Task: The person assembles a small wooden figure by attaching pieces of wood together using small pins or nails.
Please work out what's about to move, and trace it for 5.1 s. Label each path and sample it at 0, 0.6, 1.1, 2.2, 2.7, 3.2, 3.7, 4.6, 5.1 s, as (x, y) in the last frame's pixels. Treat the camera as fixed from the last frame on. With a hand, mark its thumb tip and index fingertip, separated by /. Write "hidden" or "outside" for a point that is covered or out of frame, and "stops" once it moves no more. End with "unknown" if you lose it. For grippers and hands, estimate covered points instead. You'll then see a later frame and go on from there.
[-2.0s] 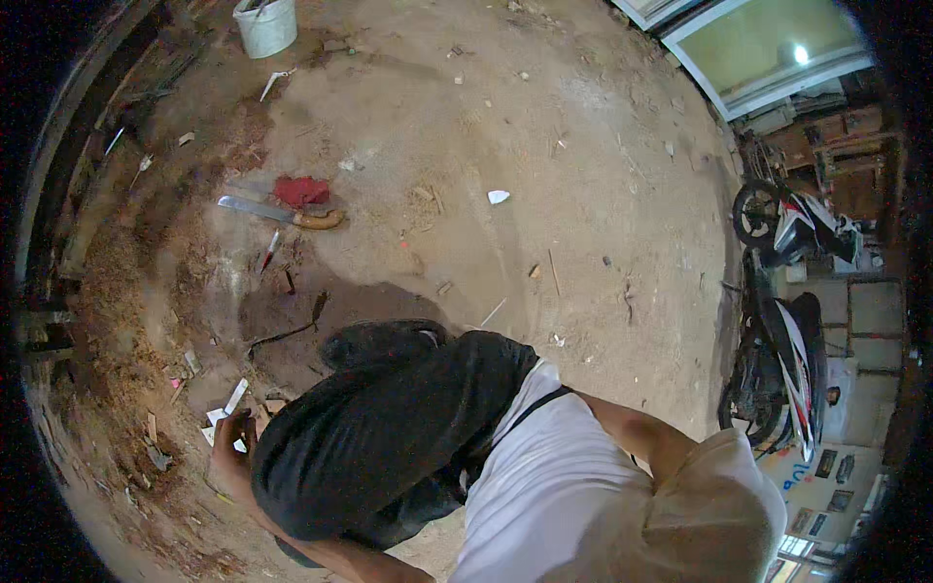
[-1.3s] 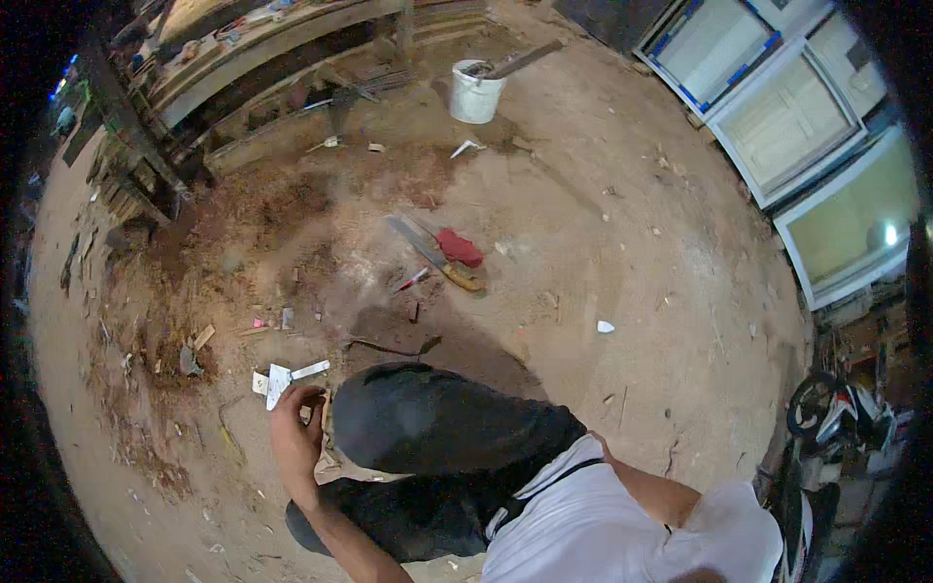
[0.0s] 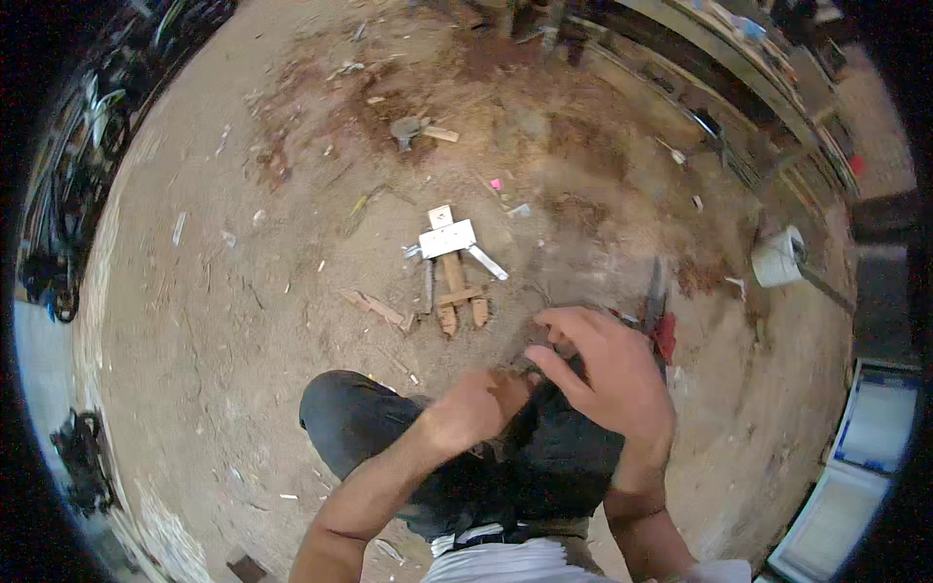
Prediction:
small metal nail: hidden (548, 335) (547, 334) (540, 272) (468, 296) stops
left hand: (510, 391)/(508, 384) (529, 334)/(538, 306) (529, 341)/(539, 302) (343, 364)/(335, 322) (429, 338)/(427, 323) (459, 308)/(454, 292) stops
right hand: (538, 354)/(552, 326) (555, 350)/(559, 333) (559, 339)/(567, 325) (545, 277)/(544, 266) (474, 297)/(473, 289) (477, 298)/(476, 292) (475, 298)/(476, 293) (472, 299)/(470, 292) (470, 307)/(467, 298)

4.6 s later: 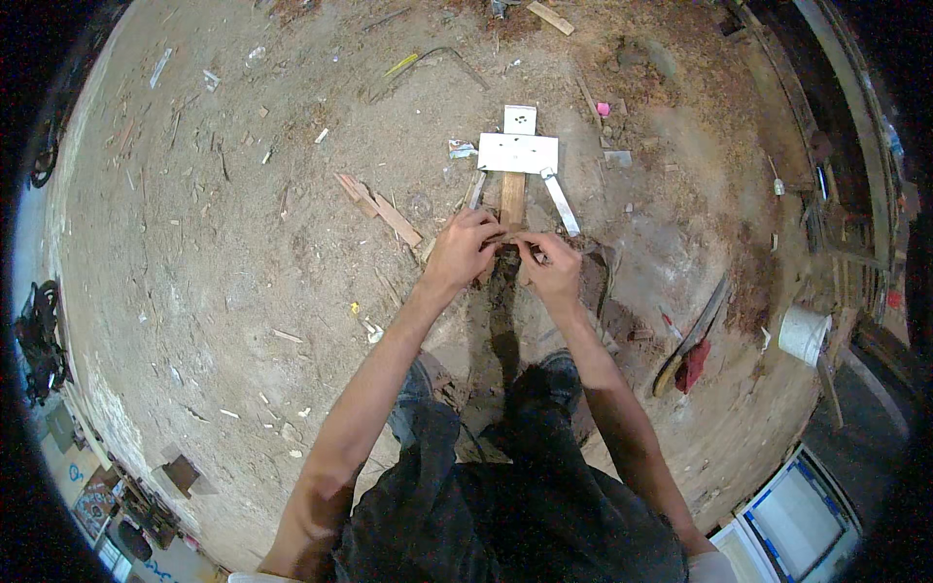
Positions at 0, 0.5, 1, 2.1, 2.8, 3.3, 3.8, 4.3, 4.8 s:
right hand: (521, 243)/(523, 233) (514, 250)/(515, 239) (504, 253)/(509, 245) (497, 248)/(503, 239) (490, 239)/(495, 232) (499, 241)/(504, 234) (500, 241)/(506, 236) (513, 245)/(516, 238) (501, 246)/(504, 236)

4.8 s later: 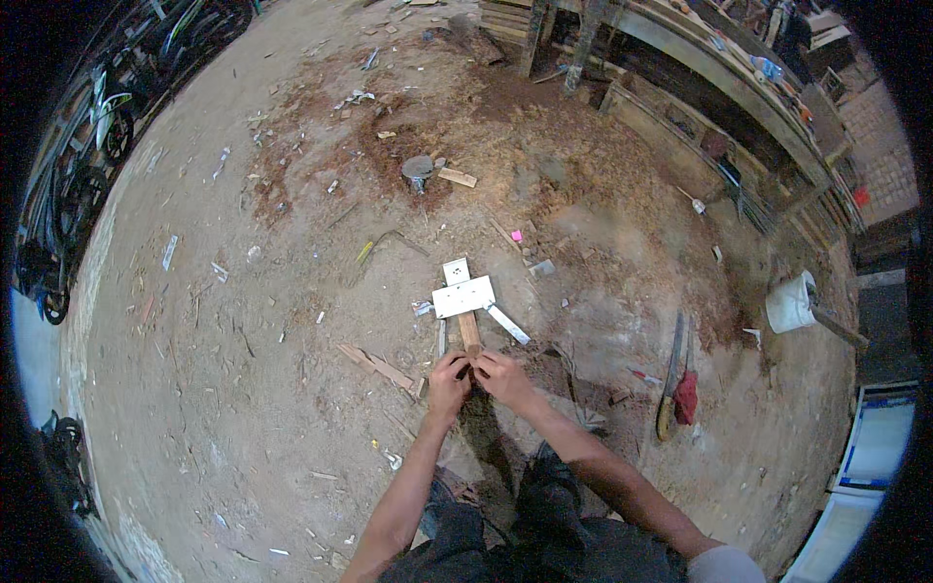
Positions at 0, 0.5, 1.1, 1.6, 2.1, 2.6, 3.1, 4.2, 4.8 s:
short wooden crosspiece: (472, 356) (469, 358) (475, 361) (479, 361) stops
left hand: (470, 370)/(470, 359) (466, 372)/(466, 358) (469, 367)/(467, 357) (472, 364)/(468, 356) (471, 364)/(468, 355) (465, 359)/(463, 353) (470, 365)/(472, 355) (463, 359)/(462, 351) (442, 351)/(439, 345)
right hand: (475, 370)/(474, 362) (472, 368)/(472, 361) (490, 384)/(488, 367) (552, 449)/(551, 438) (615, 470)/(618, 458) (660, 577)/(667, 571) (764, 527)/(766, 525) outside (695, 537)/(688, 533)

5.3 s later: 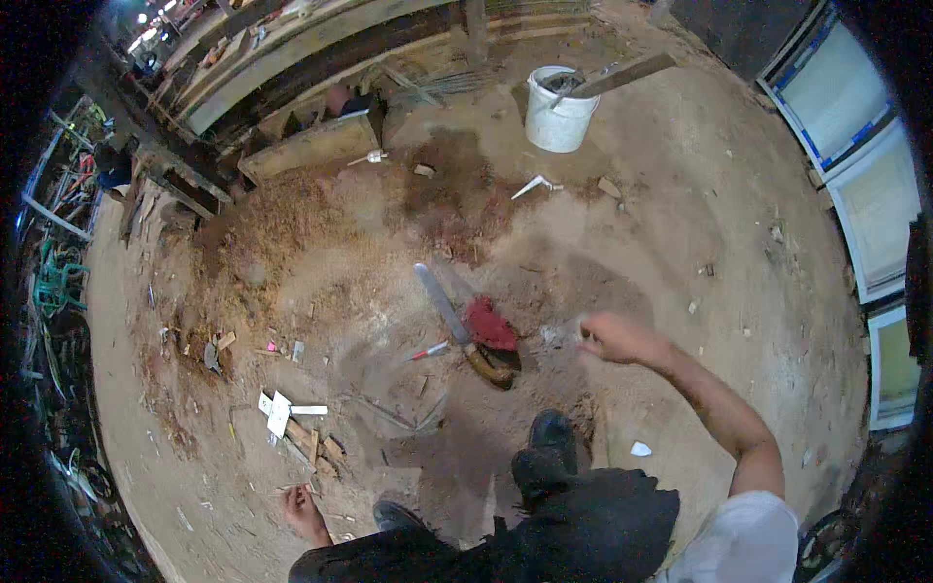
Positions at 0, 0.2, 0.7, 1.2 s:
left hand: (301, 488)/(300, 488) (304, 521)/(302, 521) (294, 454)/(290, 453) (348, 343)/(347, 338)
right hand: (581, 349)/(591, 341) (572, 295)/(579, 286) (580, 448)/(554, 414) (549, 365)/(561, 354)

